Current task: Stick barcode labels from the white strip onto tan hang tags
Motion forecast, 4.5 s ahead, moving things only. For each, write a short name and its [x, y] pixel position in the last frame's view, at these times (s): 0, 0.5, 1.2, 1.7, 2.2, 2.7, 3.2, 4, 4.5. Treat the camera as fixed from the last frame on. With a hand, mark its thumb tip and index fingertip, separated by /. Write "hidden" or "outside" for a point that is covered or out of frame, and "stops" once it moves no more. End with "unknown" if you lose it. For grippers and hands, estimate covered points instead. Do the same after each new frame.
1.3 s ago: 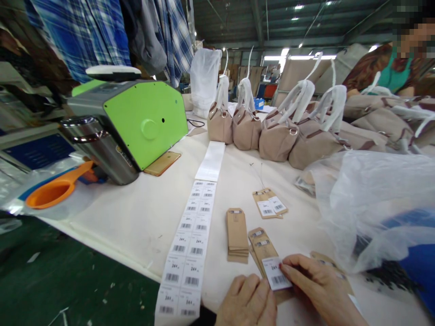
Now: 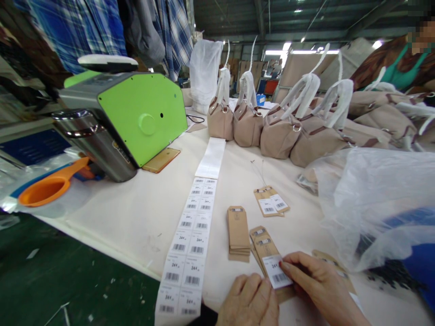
white barcode label: [277, 271] [276, 271] [273, 269] [272, 268] [271, 265] [268, 270] [279, 276] [289, 286] hidden
tan hang tag: [275, 268] [274, 267] [271, 264] [271, 265] [270, 262] [269, 264] [277, 269] [287, 277] hidden
tan hang tag: hidden hidden hidden hidden hidden hidden hidden [268, 258] [279, 273]
left hand: [271, 294]/[276, 293] [266, 292]/[273, 290] [267, 295]/[276, 283] [272, 299]/[277, 283] [276, 303]/[276, 281] [274, 304]/[276, 283] [276, 309]/[276, 288] stops
right hand: [280, 261]/[280, 275] [280, 261]/[280, 274] [284, 262]/[283, 267] [284, 264]/[285, 264] [289, 291]/[274, 268] [270, 252]/[261, 234] [274, 251]/[269, 241] [294, 257]/[290, 247] [321, 274]/[308, 262]

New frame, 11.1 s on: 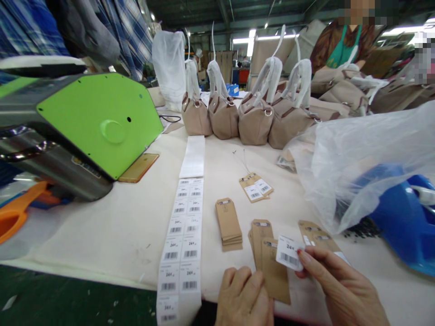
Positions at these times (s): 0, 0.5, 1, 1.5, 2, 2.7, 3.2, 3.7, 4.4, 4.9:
white barcode label: [290, 254] [277, 250] [283, 259] [277, 278] [276, 274] [275, 273] [275, 273] [273, 272] [273, 273] [267, 271]
tan hang tag: [275, 271] [275, 275] [273, 272] [272, 270] [266, 265] [266, 264] [267, 264] [268, 263] [269, 269] [265, 267]
left hand: [263, 288]/[267, 290] [262, 294]/[269, 293] [267, 296]/[272, 287] [266, 295]/[270, 286] [266, 293]/[269, 285] [265, 294]/[269, 286] [266, 291]/[268, 284] [264, 290]/[268, 285] [265, 294]/[270, 290] [264, 296]/[268, 295]
right hand: [297, 254]/[296, 254] [285, 250]/[285, 252] [289, 259]/[288, 261] [280, 268]/[282, 281] [278, 263]/[281, 278] [276, 264]/[279, 277] [277, 265]/[279, 277] [277, 262]/[279, 273] [284, 273]/[285, 260] [278, 287]/[266, 261]

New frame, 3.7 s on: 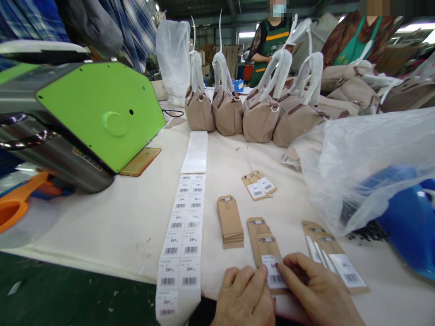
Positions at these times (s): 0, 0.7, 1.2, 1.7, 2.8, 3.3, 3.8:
white barcode label: [275, 272] [274, 268] [267, 264] [272, 263] [332, 257] hidden hidden
tan hang tag: [272, 264] [272, 262] [266, 258] [271, 259] [333, 254] [326, 248] [326, 248]
white strip of barcode labels: [184, 222] [184, 222] [184, 222] [184, 222] [184, 222] [184, 225] [194, 218]
left hand: [265, 290]/[269, 285] [266, 294]/[271, 290] [265, 296]/[268, 295] [266, 297]/[271, 286] [265, 293]/[269, 288] outside/[188, 316] outside
right hand: [279, 262]/[280, 273] [286, 273]/[287, 260] [279, 287]/[267, 261] [291, 283]/[283, 257] [346, 260]/[342, 249] unknown

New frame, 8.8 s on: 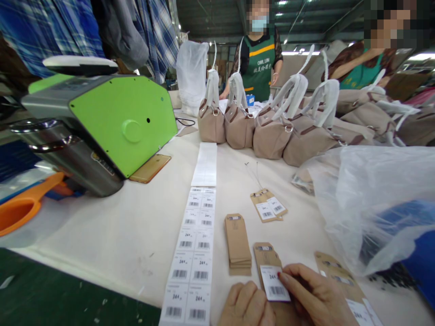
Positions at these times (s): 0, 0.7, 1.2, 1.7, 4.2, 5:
white barcode label: [275, 283] [273, 282] [273, 281] [273, 281] [272, 296] outside
tan hang tag: [273, 278] [271, 277] [271, 277] [272, 278] [275, 290] [281, 312]
left hand: [262, 298]/[268, 307] [262, 299]/[269, 308] [262, 298]/[268, 308] [263, 300]/[269, 307] outside outside
right hand: [279, 272]/[281, 289] [278, 271]/[278, 286] [277, 270]/[278, 286] [277, 270]/[278, 285] [286, 304]/[289, 272] [287, 281]/[282, 281]

